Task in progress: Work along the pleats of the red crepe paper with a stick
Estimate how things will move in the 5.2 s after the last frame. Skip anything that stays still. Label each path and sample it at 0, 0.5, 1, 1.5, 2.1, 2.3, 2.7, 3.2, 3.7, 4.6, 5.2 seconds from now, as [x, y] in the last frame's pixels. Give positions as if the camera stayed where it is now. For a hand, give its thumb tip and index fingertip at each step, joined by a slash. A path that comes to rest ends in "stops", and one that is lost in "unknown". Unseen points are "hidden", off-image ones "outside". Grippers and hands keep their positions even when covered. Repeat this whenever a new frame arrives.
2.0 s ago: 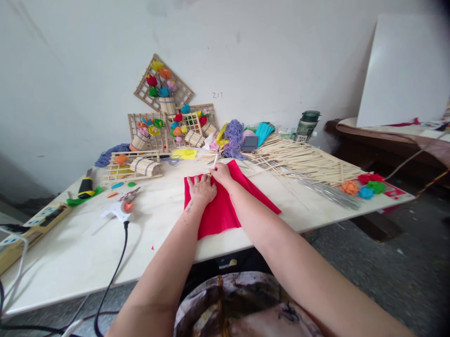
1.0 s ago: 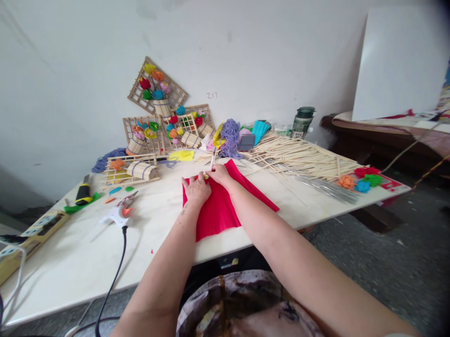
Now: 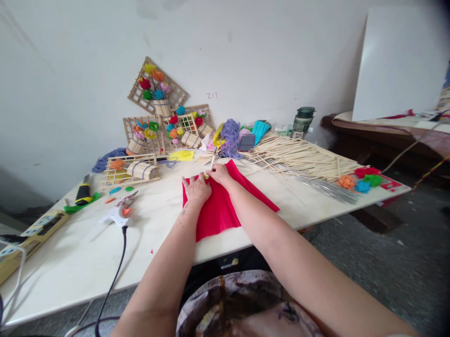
left hand: [208, 184]/[204, 176] [208, 183]/[204, 175] [207, 183]/[202, 173] [208, 183]/[202, 173] [207, 183]/[202, 173] [207, 183]/[199, 171] [208, 183]/[198, 170] [205, 183]/[196, 170] [205, 183]/[196, 170] [206, 183]/[203, 172] [211, 192]/[204, 192]

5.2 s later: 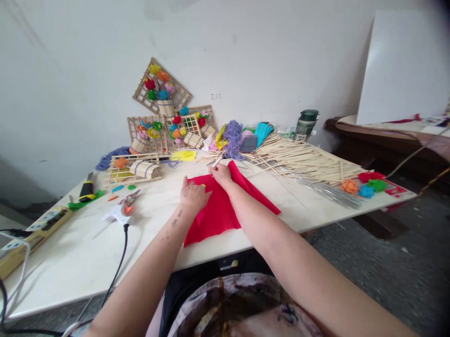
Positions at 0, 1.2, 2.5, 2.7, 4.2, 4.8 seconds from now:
white pen-like stick: [217, 161] [203, 165] [200, 171] stops
left hand: [212, 193]/[205, 193] [207, 190]/[202, 182] [193, 191]/[188, 185] stops
right hand: [209, 167]/[210, 170] [194, 167]/[195, 171] [189, 176]/[191, 176] [189, 175]/[191, 176] [190, 175]/[191, 174] [194, 173]/[196, 175]

